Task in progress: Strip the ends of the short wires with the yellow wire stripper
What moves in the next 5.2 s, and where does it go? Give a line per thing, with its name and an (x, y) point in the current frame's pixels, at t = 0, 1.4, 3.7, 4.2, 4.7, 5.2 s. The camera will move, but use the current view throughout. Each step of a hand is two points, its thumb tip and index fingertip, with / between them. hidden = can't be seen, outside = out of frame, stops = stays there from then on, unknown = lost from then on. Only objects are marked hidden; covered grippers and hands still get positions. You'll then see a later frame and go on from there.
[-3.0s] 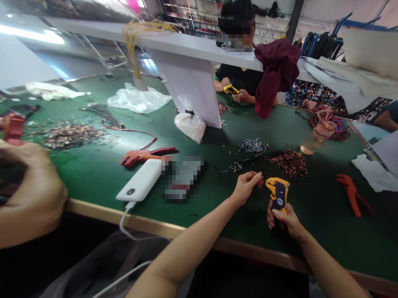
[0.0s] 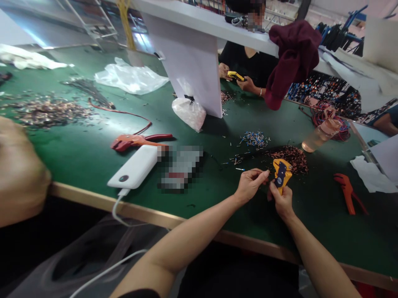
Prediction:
yellow and blue wire stripper: (280, 179) (289, 179) (297, 177) (289, 181) (282, 185) (273, 182)
short black wire: (266, 174) (261, 169) hidden (266, 174) (252, 163) (255, 163)
left hand: (271, 171)/(268, 182) (265, 167)/(263, 172) (279, 188)/(276, 189) (270, 174)/(267, 174) (255, 161)/(251, 163) (258, 163)/(254, 162)
right hand: (270, 182)/(270, 188) (284, 186)/(278, 180) (287, 182)/(284, 177) (279, 188)/(276, 181) (275, 191)/(270, 179) (267, 191)/(261, 181)

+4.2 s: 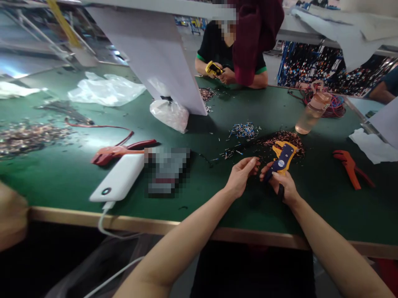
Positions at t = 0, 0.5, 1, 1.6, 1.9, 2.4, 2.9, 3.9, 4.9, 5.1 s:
yellow and blue wire stripper: (282, 163) (274, 168) (264, 167) (269, 169) (268, 170) (269, 172) (269, 172) (278, 158) (256, 182) (256, 182)
short black wire: (256, 161) (240, 151) (243, 151) (244, 151) (246, 154) (246, 154) (246, 155) (232, 151) (248, 163) (247, 162)
left hand: (260, 160)/(259, 160) (242, 148)/(240, 152) (244, 149)/(242, 150) (245, 150)/(243, 151) (247, 153)/(245, 153) (248, 154)/(246, 153) (250, 154)/(247, 154) (242, 149)/(240, 149) (261, 166)/(260, 165) (258, 162)/(259, 167)
right hand: (272, 173)/(269, 166) (268, 176)/(262, 166) (258, 177)/(253, 169) (263, 181)/(255, 170) (264, 183)/(255, 172) (260, 185)/(257, 182) (260, 183)/(259, 183) (271, 167)/(274, 157) (267, 168)/(266, 171) (268, 168)/(267, 172)

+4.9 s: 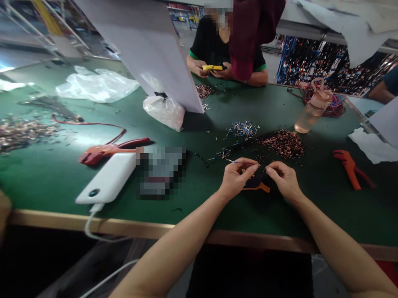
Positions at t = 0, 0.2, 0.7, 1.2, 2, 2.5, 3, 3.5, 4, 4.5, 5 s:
yellow and blue wire stripper: (256, 182) (256, 182) (256, 182) (256, 182) (272, 164) (266, 169) (268, 166) (270, 167) (276, 163) (282, 161) (277, 163)
short black wire: (245, 163) (244, 162) (225, 153) (226, 149) (226, 151) (231, 154) (243, 159) (246, 163) (248, 162) (253, 165) (231, 147)
left hand: (259, 166)/(258, 165) (256, 163)/(257, 167) (238, 149)/(240, 156) (232, 145)/(234, 151) (232, 145)/(234, 151) (240, 149)/(242, 158) (251, 156)/(251, 162) (257, 161)/(257, 167) (258, 161)/(258, 166) (265, 167)/(263, 171) (235, 144)/(235, 151)
right hand: (266, 169)/(265, 172) (266, 169)/(265, 173) (284, 157)/(281, 161) (274, 163)/(271, 162) (265, 177)/(259, 169) (260, 182)/(256, 175) (260, 180)/(257, 175) (261, 178)/(259, 179) (267, 171)/(266, 175) (276, 175)/(266, 168) (272, 178)/(263, 168)

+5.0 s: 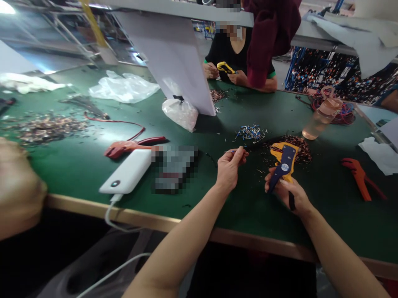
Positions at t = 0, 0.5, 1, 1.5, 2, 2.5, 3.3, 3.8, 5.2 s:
yellow and blue wire stripper: (285, 166) (273, 175) (272, 176) (273, 178) (281, 169) (283, 168) (277, 169) (279, 170) (286, 164)
short black wire: (241, 149) (243, 151) (244, 151) (246, 152) (240, 150) (245, 154) (256, 163) (258, 165) (256, 161)
left hand: (245, 147)/(245, 153) (246, 148)/(246, 153) (248, 148)/(247, 155) (250, 150)/(248, 157) (244, 146)/(244, 153) (249, 151)/(248, 158) (262, 161)/(260, 166) (264, 162)/(261, 169) (259, 159)/(257, 166)
right hand: (279, 182)/(270, 171) (272, 192)/(260, 182) (271, 195)/(260, 186) (267, 194)/(263, 191) (274, 183)/(268, 178) (271, 182)/(271, 172) (266, 184)/(266, 174) (268, 180)/(271, 181) (278, 174)/(274, 171)

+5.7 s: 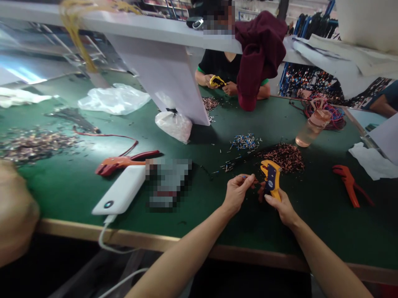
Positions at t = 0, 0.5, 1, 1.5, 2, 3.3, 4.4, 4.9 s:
yellow and blue wire stripper: (271, 182) (274, 182) (282, 176) (280, 178) (273, 183) (270, 187) (274, 181) (269, 184)
short black wire: (252, 177) (254, 180) (254, 179) (247, 171) (240, 167) (243, 168) (248, 175) (256, 180)
left hand: (256, 176)/(255, 182) (259, 178)/(257, 187) (259, 178)/(258, 183) (251, 170)/(250, 172) (243, 167)/(244, 169) (246, 167)/(246, 169) (251, 173)/(251, 177) (260, 179)/(258, 183)
right hand: (264, 197)/(261, 188) (266, 191)/(268, 195) (277, 188)/(269, 182) (276, 191)/(266, 182) (276, 198)/(260, 193) (264, 202)/(260, 204) (267, 196)/(262, 189) (262, 199)/(260, 195)

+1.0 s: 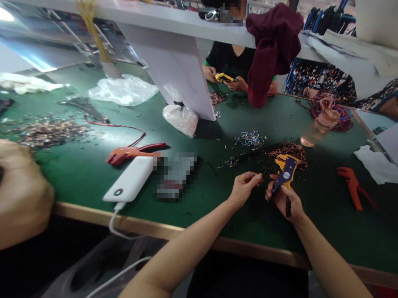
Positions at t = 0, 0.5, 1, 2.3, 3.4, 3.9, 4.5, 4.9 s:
yellow and blue wire stripper: (287, 175) (285, 177) (277, 181) (273, 185) (278, 180) (273, 182) (282, 180) (275, 180)
short black wire: (259, 176) (252, 169) (246, 164) (248, 165) (253, 172) (261, 177) (261, 178) (258, 175)
left hand: (264, 175)/(261, 181) (255, 167)/(254, 170) (249, 164)/(249, 166) (251, 165)/(251, 166) (256, 170)/(255, 174) (264, 177)/(262, 180) (264, 177)/(263, 181) (262, 174)/(260, 180)
right hand: (281, 187)/(273, 180) (279, 189)/(270, 180) (280, 196)/(263, 190) (268, 199)/(264, 201) (271, 193)/(266, 186) (266, 196)/(263, 192) (273, 189)/(272, 191) (267, 194)/(266, 189)

